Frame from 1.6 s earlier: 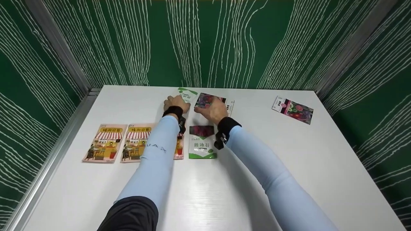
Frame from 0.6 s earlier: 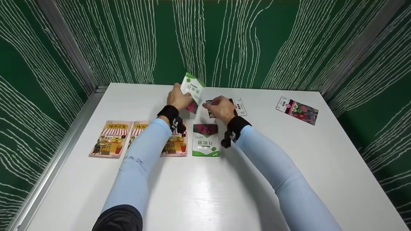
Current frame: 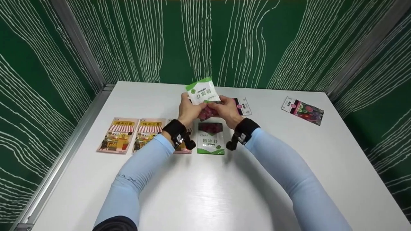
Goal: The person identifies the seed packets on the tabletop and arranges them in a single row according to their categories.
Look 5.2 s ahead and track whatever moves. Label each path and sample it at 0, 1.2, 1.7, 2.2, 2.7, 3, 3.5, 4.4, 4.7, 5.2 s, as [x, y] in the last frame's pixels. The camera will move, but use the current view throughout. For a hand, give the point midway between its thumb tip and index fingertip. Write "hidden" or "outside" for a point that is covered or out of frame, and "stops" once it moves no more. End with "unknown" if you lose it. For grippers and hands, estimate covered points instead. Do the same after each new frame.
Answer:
green and white seed packet: [204, 98] [217, 113] [236, 125] [242, 136] [241, 141] stops
colorful flower seed packet with pink stripe: [237, 107] [237, 107] [237, 107] [237, 107] [237, 107] [237, 107] [237, 107] [238, 107] [243, 107] [256, 101]
left hand: [207, 96] [219, 105] [213, 118] [193, 120] [191, 125] [190, 125] [190, 127] [187, 131] [189, 134] [185, 134]
right hand: [217, 101] [228, 105] [244, 118] [250, 130] [253, 135] [251, 128] [242, 101] [254, 103] [258, 108] [275, 100]

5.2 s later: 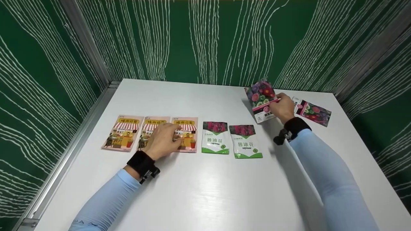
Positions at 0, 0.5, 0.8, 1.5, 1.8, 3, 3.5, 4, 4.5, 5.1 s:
colorful flower seed packet with pink stripe: [263, 101] [282, 114] [281, 134] [280, 142] stops
colorful flower seed packet with pink stripe: [311, 111] [311, 111] [311, 111] [311, 111] [311, 111] [310, 119] [313, 124] [311, 118] [293, 111] [267, 102]
left hand: [190, 133] [190, 131] [190, 130] [186, 129] [186, 129] [188, 128] [186, 130] [193, 132] [212, 130] [235, 124]
right hand: [282, 100] [300, 113] [298, 134] [297, 147] [296, 144] [319, 127] [328, 126] [328, 118] unknown

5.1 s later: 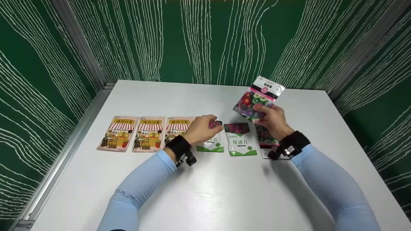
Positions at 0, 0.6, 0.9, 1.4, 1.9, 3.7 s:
colorful flower seed packet with pink stripe: [259, 100] [243, 104] [232, 103] [222, 126] [220, 119] [312, 141]
left hand: [228, 122] [234, 113] [225, 110] [214, 114] [219, 115] [159, 113]
right hand: [266, 105] [243, 108] [245, 105] [238, 118] [232, 117] [327, 135]

